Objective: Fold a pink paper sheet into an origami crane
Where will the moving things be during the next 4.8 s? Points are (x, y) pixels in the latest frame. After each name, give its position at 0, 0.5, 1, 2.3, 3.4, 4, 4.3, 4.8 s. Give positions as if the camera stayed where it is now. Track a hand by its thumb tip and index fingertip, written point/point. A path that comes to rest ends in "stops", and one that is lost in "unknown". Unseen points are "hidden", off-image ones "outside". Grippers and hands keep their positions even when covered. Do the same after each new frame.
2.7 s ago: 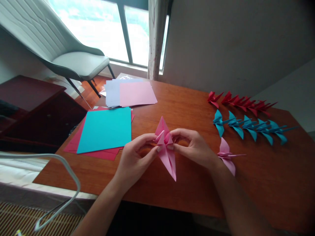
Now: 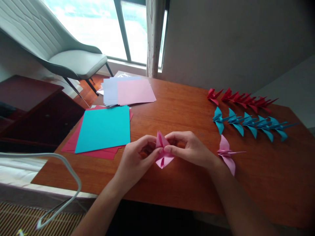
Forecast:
pink folded origami paper: (163, 149) (168, 151) (169, 144) (187, 103) (186, 111) (185, 111) (184, 112) (178, 100)
left hand: (166, 153)/(162, 148) (166, 154)/(158, 153) (168, 155)/(169, 150) (178, 111)/(179, 110) (180, 115)/(182, 114) (180, 115)/(182, 115) (178, 117)/(181, 118) (182, 111)/(180, 111)
right hand: (163, 150)/(163, 149) (162, 147)/(170, 151) (166, 139)/(168, 142) (189, 110)/(206, 92) (181, 115)/(184, 114) (183, 116)/(179, 116) (184, 118)/(178, 114) (189, 111)/(186, 106)

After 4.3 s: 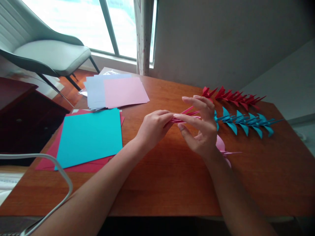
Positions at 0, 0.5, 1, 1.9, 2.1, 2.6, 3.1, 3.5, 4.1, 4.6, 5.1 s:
pink folded origami paper: (181, 116) (174, 104) (176, 106) (177, 109) (174, 106) (172, 105) (173, 107) (178, 112) (178, 108) (178, 109) (184, 117)
left hand: (175, 120)/(178, 121) (179, 116)/(176, 116) (177, 116)/(176, 117) (179, 120)/(179, 119) (178, 117)/(176, 116) (179, 118)/(175, 113) (178, 117)/(175, 114) (180, 117)/(179, 114) (180, 115)/(176, 116) (178, 110)/(174, 115) (186, 122)/(181, 125)
right hand: (181, 123)/(175, 119) (187, 115)/(183, 110) (180, 125)/(177, 116) (186, 126)/(175, 119) (183, 126)/(173, 113) (178, 122)/(172, 114) (182, 113)/(184, 106) (183, 112)/(180, 111) (178, 115)/(177, 114) (180, 113)/(178, 112) (182, 112)/(181, 115)

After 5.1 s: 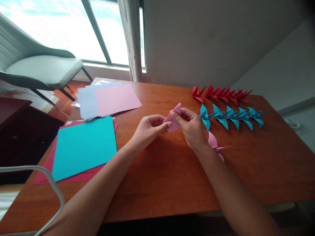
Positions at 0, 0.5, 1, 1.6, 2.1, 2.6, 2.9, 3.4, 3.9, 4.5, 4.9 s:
pink folded origami paper: (173, 119) (174, 123) (173, 115) (168, 114) (170, 119) (171, 122) (173, 123) (167, 112) (168, 111) (164, 115) (164, 113)
left hand: (175, 123)/(172, 126) (178, 130)/(175, 133) (171, 121)/(171, 124) (166, 114)/(163, 122) (171, 116)/(166, 123) (172, 120)/(167, 126) (173, 121)/(168, 127) (166, 114)/(164, 120) (174, 124)/(171, 124) (172, 121)/(169, 126) (166, 116)/(169, 123)
right hand: (171, 114)/(171, 116) (179, 108)/(178, 110) (182, 107)/(179, 107) (166, 118)/(166, 122) (171, 114)/(170, 119) (177, 110)/(177, 113) (182, 108)/(180, 113) (169, 115)/(170, 120) (171, 114)/(171, 120) (167, 117)/(167, 118) (173, 114)/(170, 112)

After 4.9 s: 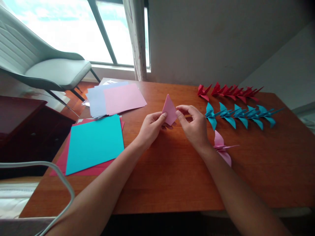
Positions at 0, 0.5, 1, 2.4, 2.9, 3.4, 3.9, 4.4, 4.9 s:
pink folded origami paper: (169, 111) (168, 109) (169, 109) (172, 112) (174, 113) (173, 115) (173, 110) (176, 112) (177, 116)
left hand: (171, 113)/(174, 121) (171, 113)/(172, 120) (172, 129)/(178, 122) (172, 118)/(171, 115) (172, 121)/(173, 115) (172, 123)/(171, 117) (170, 115)/(164, 106) (174, 118)/(172, 121) (175, 120)/(173, 124)
right hand: (178, 112)/(176, 110) (175, 114)/(175, 112) (169, 120)/(169, 117) (175, 114)/(172, 112) (176, 115)/(172, 111) (175, 116)/(170, 116) (174, 115)/(171, 115) (175, 115)/(175, 113) (180, 111)/(180, 111)

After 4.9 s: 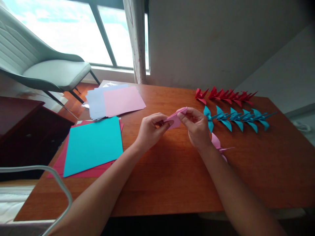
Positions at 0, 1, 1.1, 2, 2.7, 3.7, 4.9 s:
pink folded origami paper: (175, 119) (169, 120) (170, 121) (178, 126) (171, 120) (172, 113) (178, 124)
left hand: (173, 123)/(172, 126) (175, 121)/(168, 128) (175, 119)/(169, 127) (180, 125)/(173, 136) (169, 115)/(168, 120) (175, 121)/(173, 124) (183, 130)/(179, 135)
right hand: (179, 114)/(179, 114) (169, 118)/(169, 119) (171, 117)/(170, 120) (183, 111)/(182, 115) (184, 111)/(183, 113) (173, 116)/(172, 117) (184, 109)/(186, 119)

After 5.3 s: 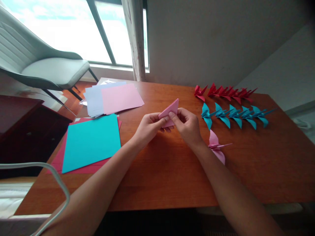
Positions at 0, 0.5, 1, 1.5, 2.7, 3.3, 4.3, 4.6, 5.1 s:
pink folded origami paper: (169, 113) (169, 112) (170, 109) (170, 110) (169, 113) (168, 112) (162, 110) (161, 110) (166, 114)
left hand: (173, 118)/(173, 125) (166, 110)/(167, 121) (162, 107)/(164, 118) (168, 111)/(172, 118) (171, 122)/(171, 123) (171, 120)/(172, 120) (160, 113)/(161, 114) (163, 113)/(162, 114) (169, 115)/(168, 119)
right hand: (171, 112)/(172, 120) (169, 113)/(170, 118) (174, 109)/(172, 109) (174, 110)/(172, 109) (175, 113)/(175, 103) (177, 112)/(174, 110) (170, 122)/(157, 115) (170, 122)/(157, 118) (170, 113)/(172, 114)

